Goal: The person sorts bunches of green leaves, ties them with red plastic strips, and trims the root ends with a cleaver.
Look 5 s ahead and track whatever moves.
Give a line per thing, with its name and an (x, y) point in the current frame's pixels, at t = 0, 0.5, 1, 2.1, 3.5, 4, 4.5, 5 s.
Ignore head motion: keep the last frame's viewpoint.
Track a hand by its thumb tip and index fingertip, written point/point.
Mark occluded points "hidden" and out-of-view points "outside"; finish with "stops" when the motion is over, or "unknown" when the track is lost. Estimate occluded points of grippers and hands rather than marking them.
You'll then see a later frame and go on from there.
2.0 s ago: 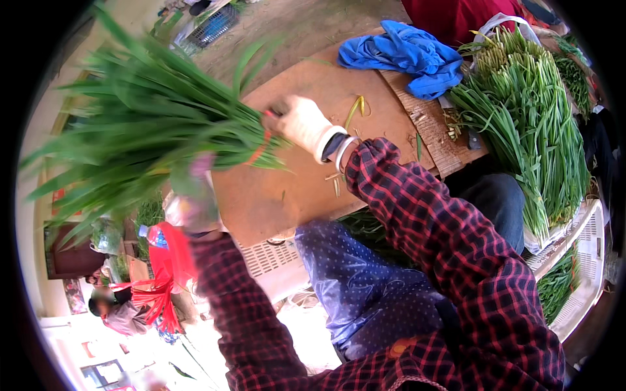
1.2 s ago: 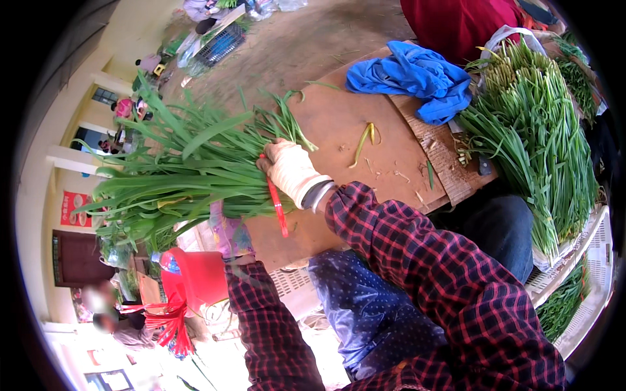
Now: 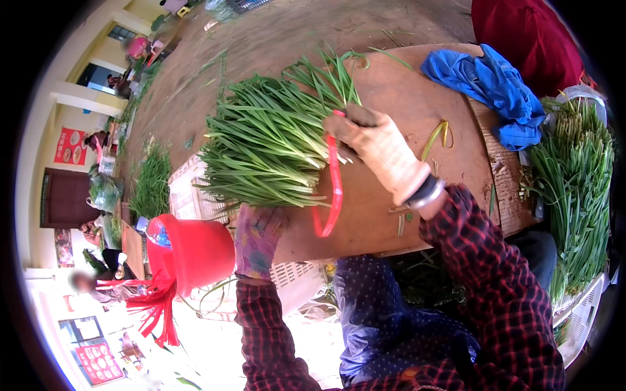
large bunch of green leaves: (269, 145) (265, 160) (265, 160) (269, 148) (318, 216) (354, 206) (353, 217) (368, 225)
red plastic strip: (336, 181) (327, 312) (369, 321) (266, 162) (326, 224) (358, 222) (364, 242) (383, 256)
left hand: (240, 210)/(263, 204) (299, 289)/(339, 276) (291, 303)/(294, 290) (237, 181)/(240, 182) (306, 245)/(324, 232) (334, 250)/(354, 238) (325, 204)/(338, 196) (347, 195)/(354, 185)
right hand: (334, 140)/(330, 135) (382, 285)/(374, 297) (441, 277)/(430, 281) (297, 108)/(302, 108) (345, 205)/(349, 201) (388, 204)/(384, 205) (399, 224)/(391, 225) (404, 233)/(400, 231)

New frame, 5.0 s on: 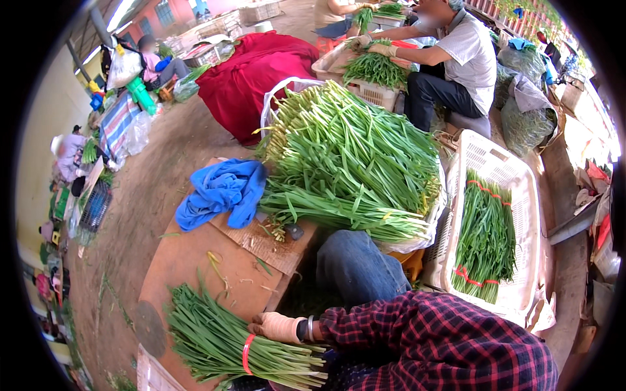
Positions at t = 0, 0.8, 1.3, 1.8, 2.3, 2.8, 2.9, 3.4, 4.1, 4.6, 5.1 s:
large bunch of green leaves: (230, 342) (232, 385) outside outside outside (228, 309) (220, 318) (225, 308) (227, 309) (219, 299) (213, 300)
red plastic strip: (246, 352) (296, 371) (319, 364) (291, 344) (246, 314) (218, 290) (202, 307) (205, 304) (205, 303) (190, 262) (190, 262)
left hand: (184, 340)/(189, 332) (247, 339)/(255, 325) (259, 341)/(265, 328) (278, 340)/(281, 326) (296, 368)/(298, 349) (251, 335)/(224, 320) (238, 343)/(208, 330) (248, 339)/(205, 312) (247, 342)/(202, 315) (245, 343)/(195, 315) (210, 296)/(201, 286)
right hand: (249, 330)/(254, 328) (279, 368)/(275, 364) (305, 364)/(301, 355) (318, 363)/(310, 355) (319, 370)/(297, 368) (236, 306)/(234, 300) (232, 312)/(231, 305) (232, 316)/(230, 310) (226, 303)/(229, 298) (234, 316)/(232, 312) (244, 321)/(237, 314)

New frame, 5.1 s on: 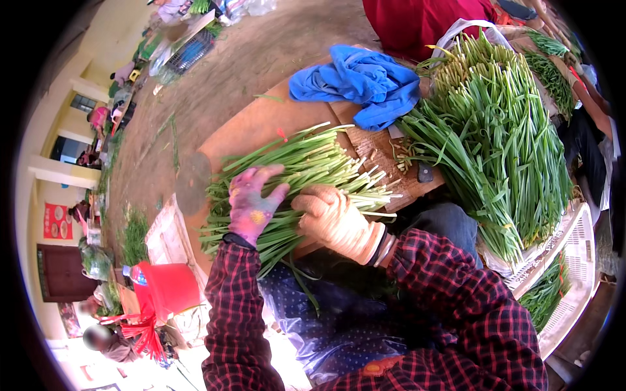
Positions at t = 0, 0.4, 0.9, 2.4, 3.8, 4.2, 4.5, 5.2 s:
large bunch of green leaves: (289, 191) (299, 180) (301, 184) (283, 180) (283, 187) (279, 187) (284, 186) (277, 185)
cleaver with black handle: (424, 173) (424, 173) (424, 173) (426, 164) (390, 190) (381, 134) (387, 131) (374, 126)
left hand: (289, 186)/(285, 170) (318, 168)/(314, 155) (314, 224)/(291, 178) (297, 195)/(280, 166) (323, 222)/(289, 173) (321, 222)/(292, 180) (322, 227)/(299, 184) (318, 227)/(286, 169)
right hand: (311, 232)/(309, 222) (306, 233)/(301, 224) (300, 228)/(303, 217) (440, 222)/(441, 201) (380, 236)/(388, 217) (400, 178)/(402, 167) (416, 169)/(425, 150) (335, 165)/(335, 159)

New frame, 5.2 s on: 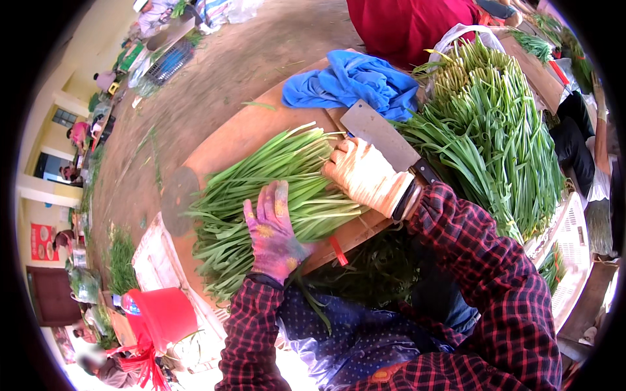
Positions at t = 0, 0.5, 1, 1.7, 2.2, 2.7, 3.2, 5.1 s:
large bunch of green leaves: (274, 200) (273, 198) (280, 201) (276, 213) (284, 216) (281, 221) (278, 215) (283, 213)
red plastic strip: (337, 250) (337, 250) (337, 250) (337, 250) (337, 250) (337, 250) (327, 272) (329, 243)
left hand: (320, 242)/(283, 183) (320, 241)/(288, 188) (316, 237)/(288, 176) (325, 235)/(287, 172) (318, 248)/(294, 190) (316, 243)/(291, 189) (312, 240)/(286, 179) (311, 235)/(284, 179)
right hand: (336, 176)/(335, 170) (309, 158)/(308, 150) (292, 130)/(294, 126) (320, 185)/(316, 181) (322, 149)/(311, 147) (405, 181)/(408, 172) (329, 268)/(337, 262) (410, 232)/(412, 222)

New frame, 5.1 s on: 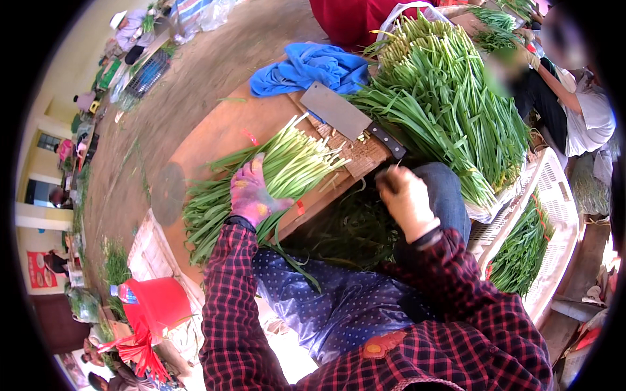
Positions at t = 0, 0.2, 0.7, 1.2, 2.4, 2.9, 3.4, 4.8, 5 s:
large bunch of green leaves: (259, 186) (261, 184) (253, 181) (240, 200) (256, 202) (265, 190) stops
red plastic strip: (300, 207) (300, 207) (297, 192) (282, 191) (292, 196) (266, 134) (299, 223) (295, 206) (297, 203)
small bunch of green leaves: hidden hidden hidden hidden hidden hidden (254, 155) (246, 150) (248, 138)
left hand: (286, 203)/(258, 155) (290, 204)/(261, 155) (293, 208)/(258, 156) (299, 195)/(271, 166) (307, 200)/(272, 162) (312, 201)/(270, 153) (318, 203)/(286, 165) (307, 205)/(287, 157) (306, 199)/(290, 154)
right hand: (373, 187)/(374, 179) (331, 223)/(330, 203) (300, 194)/(308, 191) (256, 148)/(261, 143) (290, 142)/(293, 131) (281, 152)/(296, 140) (281, 145)/(293, 132) (288, 144)/(284, 127) (283, 134)/(280, 116)

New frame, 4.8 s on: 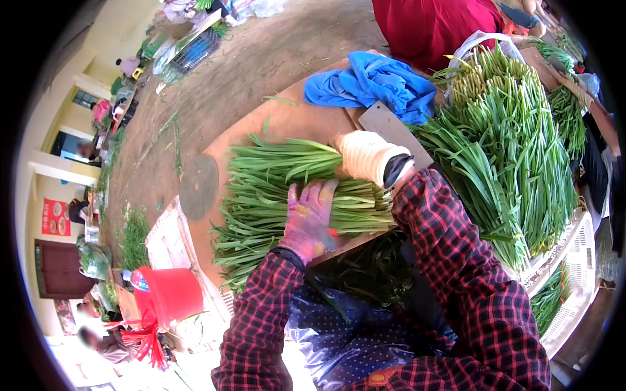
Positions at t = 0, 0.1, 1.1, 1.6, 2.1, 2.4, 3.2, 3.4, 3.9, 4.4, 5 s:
large bunch of green leaves: (293, 210) (298, 212) (300, 205) (293, 223) (295, 236) (299, 233) (280, 235) (301, 228) (312, 210) (282, 236) (273, 248)
red plastic strip: (333, 233) (335, 231) (330, 202) (317, 176) (307, 185) (303, 203) (331, 236) (327, 232) (317, 226) (266, 259) (267, 265)
cleaver with black handle: (393, 129) (393, 129) (393, 129) (393, 129) (393, 129) (393, 129) (393, 129) (393, 129) (393, 144) (400, 183) (338, 234)
small bunch of green leaves: (289, 159) (292, 148) (300, 124) stops
left hand: (345, 236)/(333, 181) (346, 230)/(337, 179) (342, 233)/(335, 171) (351, 237)/(332, 188) (350, 241)/(338, 199) (356, 240)/(331, 192) (353, 233)/(330, 193) (346, 229)/(333, 197) (332, 234)/(322, 193) (300, 259)/(284, 219) (291, 263)/(273, 226)
right hand: (337, 168)/(335, 146) (333, 158)/(333, 136) (349, 125)/(341, 103) (326, 162)/(330, 159) (312, 188)/(309, 179) (320, 203)/(309, 197) (334, 202)/(341, 193) (325, 219)/(331, 212) (418, 174)/(416, 165) (417, 235)/(427, 227) (365, 267)/(366, 252)

